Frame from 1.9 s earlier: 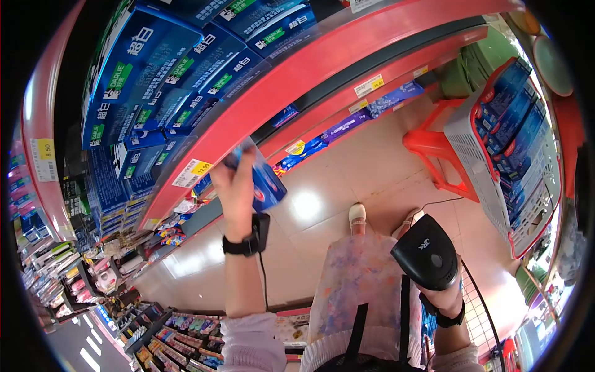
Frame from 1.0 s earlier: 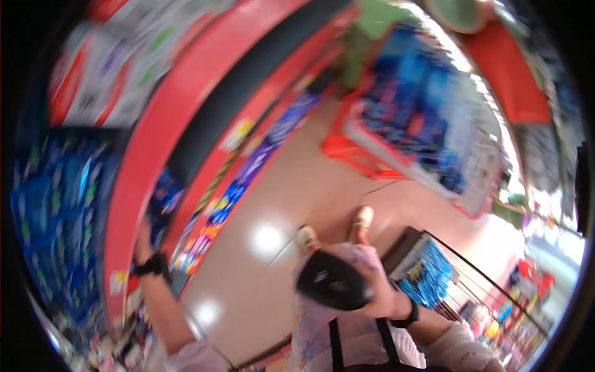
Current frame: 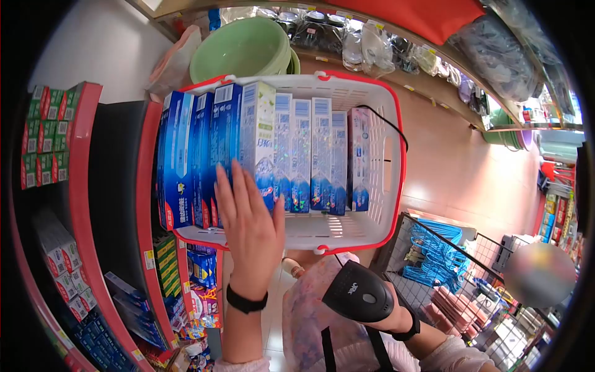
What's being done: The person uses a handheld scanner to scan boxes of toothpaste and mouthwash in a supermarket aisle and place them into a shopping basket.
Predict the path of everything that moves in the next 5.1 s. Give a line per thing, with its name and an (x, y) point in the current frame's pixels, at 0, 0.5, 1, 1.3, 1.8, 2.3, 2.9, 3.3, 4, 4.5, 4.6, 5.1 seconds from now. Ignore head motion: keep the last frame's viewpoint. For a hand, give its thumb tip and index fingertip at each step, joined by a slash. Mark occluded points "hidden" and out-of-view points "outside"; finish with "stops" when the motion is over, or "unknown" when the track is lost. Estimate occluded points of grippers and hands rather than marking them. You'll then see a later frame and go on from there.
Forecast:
black handheld barcode scanner: (359, 294) (407, 264) (408, 234) (373, 258) (293, 314) (258, 333) (256, 337) (240, 347) (314, 325) (415, 268) (418, 262) (417, 259)
white, green and blue toothpaste box: (258, 144) (260, 134) (276, 141) (280, 219) (185, 355) (171, 364) hidden hidden hidden hidden hidden hidden
left hand: (277, 197)/(248, 167) (277, 161)/(256, 121) (290, 176)/(258, 142) (258, 263)/(240, 242) (193, 358)/(170, 356) (161, 361)/(152, 360) (157, 339)/(148, 336) (168, 345)/(157, 342) (216, 333)/(195, 326) (287, 162)/(265, 140) (285, 164)/(268, 150) (291, 159)/(277, 140)
right hand: (349, 321)/(347, 283) (395, 289)/(394, 247) (395, 270)/(401, 221) (371, 300)/(373, 245) (296, 334)/(293, 316) (267, 352)/(257, 333) (264, 355)/(257, 337) (247, 359)/(238, 349) (317, 349)/(313, 316) (403, 292)/(407, 259) (407, 289)/(407, 259) (405, 284)/(407, 252)

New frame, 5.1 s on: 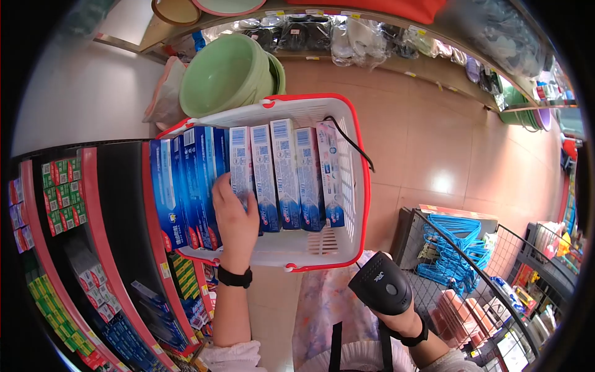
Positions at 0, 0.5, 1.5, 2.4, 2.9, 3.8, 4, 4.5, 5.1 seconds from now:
black handheld barcode scanner: (381, 285) (388, 283) (325, 346) (246, 343) (235, 344) (238, 343) (233, 345) (243, 341) (244, 346)
white, green and blue toothpaste box: (285, 174) (286, 169) (239, 291) (194, 354) (180, 352) hidden hidden hidden hidden
left hand: (250, 189)/(233, 176) (303, 183)/(271, 174) (237, 315)/(212, 306) (199, 360)/(197, 352) (177, 353)/(169, 349) (165, 330)/(163, 331) (165, 330)/(160, 330) (176, 337)/(163, 331) (168, 337)/(161, 333)
right hand: (364, 309)/(372, 276) (374, 306)/(381, 279) (314, 355)/(313, 327) (255, 362)/(246, 339) (240, 358)/(237, 343) (245, 356)/(235, 346) (236, 356)/(234, 346) (245, 353)/(244, 342) (248, 361)/(241, 340)

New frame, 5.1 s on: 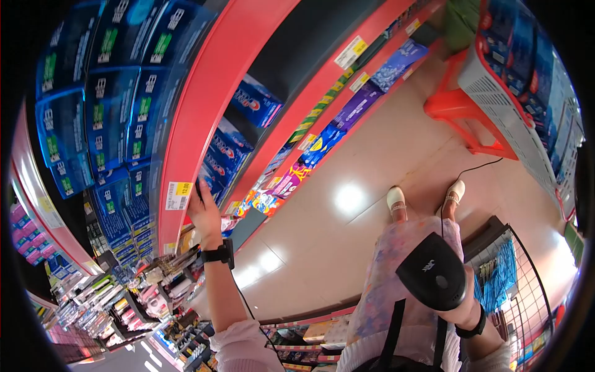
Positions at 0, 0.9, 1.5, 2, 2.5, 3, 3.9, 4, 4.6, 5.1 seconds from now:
black handheld barcode scanner: (432, 272) (533, 246) (567, 255) (569, 260) hidden hidden hidden (567, 255) (509, 265) (472, 269)
pink and blue toothpaste box: (548, 105) (548, 105) (548, 105) (548, 105) (562, 127) (557, 132) hidden hidden hidden hidden
left hand: (202, 182)/(189, 169) (437, 278)/(451, 260) unknown
right hand: (421, 304)/(428, 258) (520, 256)/(523, 248) (559, 256)/(564, 244) (565, 257)/(566, 255) unknown

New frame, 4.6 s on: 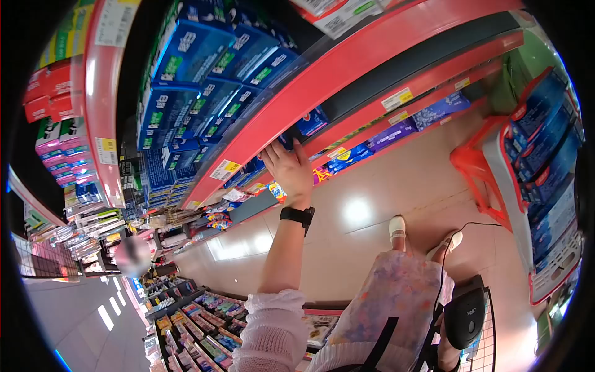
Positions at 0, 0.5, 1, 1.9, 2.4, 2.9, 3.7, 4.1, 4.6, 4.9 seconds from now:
black handheld barcode scanner: (465, 317) (433, 306) (434, 303) (430, 299) (422, 298) (420, 297) (438, 308) (448, 308) (466, 311) (500, 327)
left hand: (296, 141)/(269, 132) (294, 133)/(273, 121) (263, 136)/(259, 129) (234, 170)/(226, 161) (238, 168)/(233, 160) (240, 158)/(233, 149) (320, 119)/(303, 92) (295, 115)/(282, 107) (411, 224)/(416, 195) (535, 267)/(552, 244)
right hand: (445, 317)/(443, 322) (413, 309)/(412, 311) (413, 304)/(414, 304) (410, 302)/(409, 302) (403, 302)/(404, 300) (400, 302)/(401, 298) (416, 311)/(418, 308) (428, 310)/(429, 311) (449, 328)/(470, 299) (489, 328)/(505, 308)

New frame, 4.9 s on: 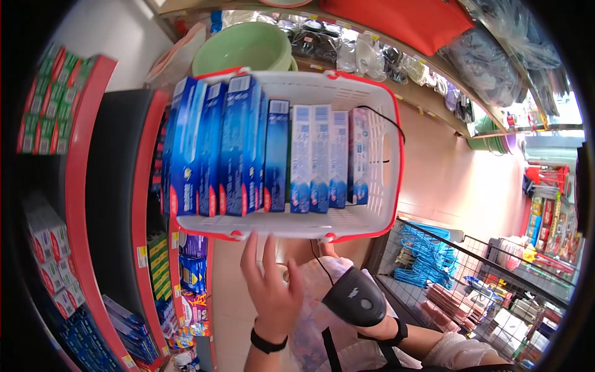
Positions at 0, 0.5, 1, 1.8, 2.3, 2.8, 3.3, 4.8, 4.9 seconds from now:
black handheld barcode scanner: (355, 298) (422, 249) (431, 237) (297, 321) (264, 342) (274, 332) (278, 331) (311, 323) (346, 304)
pink and blue toothpaste box: (300, 159) (300, 153) (301, 162) (160, 337) hidden hidden hidden hidden hidden
left hand: (289, 260)/(270, 235) (305, 176)/(289, 146) (308, 207)/(287, 183) (171, 348)/(160, 339) (132, 332)/(128, 330) (125, 322)/(122, 321) (138, 312)/(124, 312) (204, 321)/(185, 310) (257, 291)/(247, 273)
right hand: (340, 311)/(336, 286) (405, 261)/(404, 252) (421, 255)/(417, 228) (300, 341)/(290, 324) (272, 357)/(259, 341) (284, 354)/(269, 339) (283, 349)/(276, 335) (305, 342)/(299, 311) (331, 321)/(326, 294)

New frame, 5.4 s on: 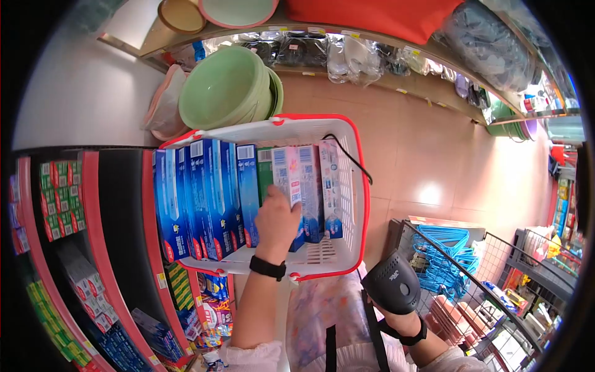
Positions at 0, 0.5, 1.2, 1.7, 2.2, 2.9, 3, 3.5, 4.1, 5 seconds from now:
black handheld barcode scanner: (392, 284) (370, 265) (255, 328) (254, 324) (238, 342) (379, 308) (393, 303) (356, 290) (271, 344) (241, 345)
pink and blue toothpaste box: (287, 193) (242, 269) (162, 328) hidden hidden hidden hidden hidden hidden hidden
pink and blue toothpaste box: (310, 193) (310, 193) (310, 193) (310, 193) (310, 193) (308, 189) (308, 187) (285, 235) (197, 342) hidden
left hand: (297, 205)/(275, 189) (241, 295)/(221, 280) (156, 324)/(145, 321) (151, 314)/(146, 311) (150, 314)/(141, 307) (319, 208)/(299, 200) (319, 202)/(299, 194) (266, 264)/(254, 247) (198, 348)/(199, 337) (147, 322)/(145, 319)
right hand: (366, 304)/(371, 281) (357, 290)/(356, 273) (258, 341)/(255, 337) (259, 344)/(251, 328) (244, 357)/(238, 332) (354, 323)/(360, 298) (367, 316)/(375, 290) (349, 316)/(358, 275) (270, 358)/(262, 337) (244, 357)/(242, 349)

